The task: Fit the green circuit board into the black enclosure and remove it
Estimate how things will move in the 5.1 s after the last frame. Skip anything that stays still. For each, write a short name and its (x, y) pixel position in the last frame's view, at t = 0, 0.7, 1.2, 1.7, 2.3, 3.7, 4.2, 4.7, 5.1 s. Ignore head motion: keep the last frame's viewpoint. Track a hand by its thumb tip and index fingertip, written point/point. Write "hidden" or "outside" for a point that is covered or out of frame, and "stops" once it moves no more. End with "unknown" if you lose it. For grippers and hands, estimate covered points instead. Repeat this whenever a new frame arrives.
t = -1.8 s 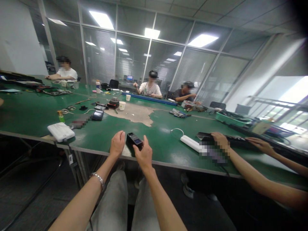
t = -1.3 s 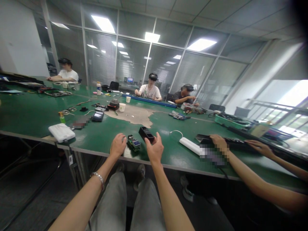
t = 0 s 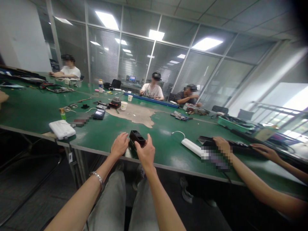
black enclosure: (138, 139) (137, 141) (149, 136) (146, 140) (140, 136) (137, 135) (149, 139) (148, 139) (144, 132)
green circuit board: (133, 148) (134, 145) (135, 143) (136, 143) (134, 145) hidden (137, 140) stops
left hand: (128, 138)/(129, 134) (126, 136)/(128, 131) (127, 137)/(129, 132) (127, 138)/(129, 133) (126, 137)/(128, 131) (130, 135)/(131, 128) (131, 137)/(130, 129) (130, 136)/(130, 129) (119, 130)/(119, 125)
right hand: (138, 142)/(149, 134) (136, 144)/(148, 136) (149, 139)/(160, 133) (146, 145)/(156, 138) (140, 140)/(150, 132) (136, 139)/(147, 132) (148, 141)/(158, 136) (147, 142)/(157, 137) (144, 135)/(154, 129)

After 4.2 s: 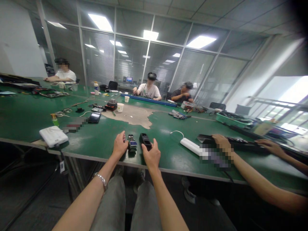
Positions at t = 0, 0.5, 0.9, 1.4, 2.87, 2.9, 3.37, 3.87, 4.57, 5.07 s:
black enclosure: (145, 142) (144, 141) (139, 135) (134, 137) (145, 139) (145, 140) (145, 143) (134, 137) (132, 138) (131, 140)
left hand: (126, 141)/(125, 132) (125, 140)/(125, 132) (113, 134)/(113, 128) (122, 134)/(123, 130) (124, 135)/(125, 131) (124, 135)/(125, 131) (124, 135)/(125, 131) (122, 135)/(124, 131) (124, 135)/(125, 130) (124, 135)/(126, 131)
right hand: (145, 144)/(155, 138) (143, 145)/(153, 139) (139, 139)/(150, 132) (133, 141)/(144, 132) (144, 142)/(154, 136) (144, 143)/(154, 137) (144, 147)/(154, 140) (133, 139)/(144, 131) (130, 143)/(140, 133) (130, 145)/(140, 135)

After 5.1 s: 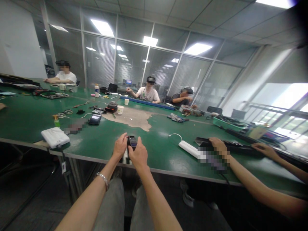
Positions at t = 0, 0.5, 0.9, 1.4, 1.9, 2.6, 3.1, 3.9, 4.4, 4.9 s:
black enclosure: (132, 142) (134, 138) (144, 141) (144, 144) (135, 137) (132, 142) (132, 142) (147, 142) (146, 144) (135, 138)
right hand: (131, 147)/(141, 137) (133, 141)/(144, 133) (145, 144)/(154, 137) (143, 148)/(153, 141) (135, 140)/(145, 133) (131, 147)/(139, 139) (131, 147)/(138, 139) (146, 145)/(154, 140) (145, 147)/(154, 141) (133, 141)/(143, 135)

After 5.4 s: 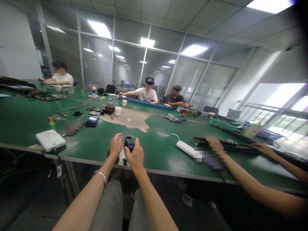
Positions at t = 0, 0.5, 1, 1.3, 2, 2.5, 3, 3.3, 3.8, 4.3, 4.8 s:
black enclosure: (129, 143) (137, 143) (144, 137) (146, 144) (146, 145) (138, 140) (135, 144) (133, 143) (134, 143) (148, 140) (147, 145)
right hand: (128, 148)/(138, 139) (136, 147)/(144, 140) (144, 139)/(152, 134) (147, 145)/(155, 141) (146, 147)/(155, 142) (136, 142)/(146, 136) (134, 148)/(144, 140) (132, 148)/(140, 140) (132, 147)/(141, 139) (148, 143)/(156, 137) (145, 149)/(156, 142)

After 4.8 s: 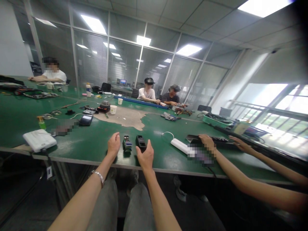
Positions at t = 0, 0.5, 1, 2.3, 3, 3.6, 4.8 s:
black enclosure: (141, 143) (139, 139) (128, 138) (128, 139) (139, 142) (133, 136) (126, 141)
right hand: (139, 147)/(150, 140) (139, 143)/(149, 137) (128, 140)/(137, 132) (126, 142)/(137, 134) (138, 146)/(148, 140) (133, 138)/(142, 132) (125, 145)/(135, 136)

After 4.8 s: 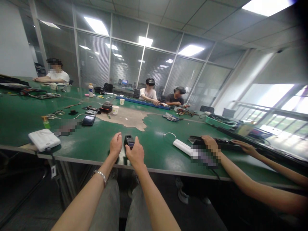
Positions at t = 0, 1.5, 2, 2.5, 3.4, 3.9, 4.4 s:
black enclosure: (129, 142) (144, 143) (132, 138) (129, 142) (138, 135) (144, 142) (144, 142)
right hand: (128, 145)/(137, 137) (143, 144)/(151, 140) (131, 139)/(140, 133) (128, 146)/(137, 138) (137, 137)/(146, 131) (143, 145)/(152, 139) (143, 145)/(151, 140)

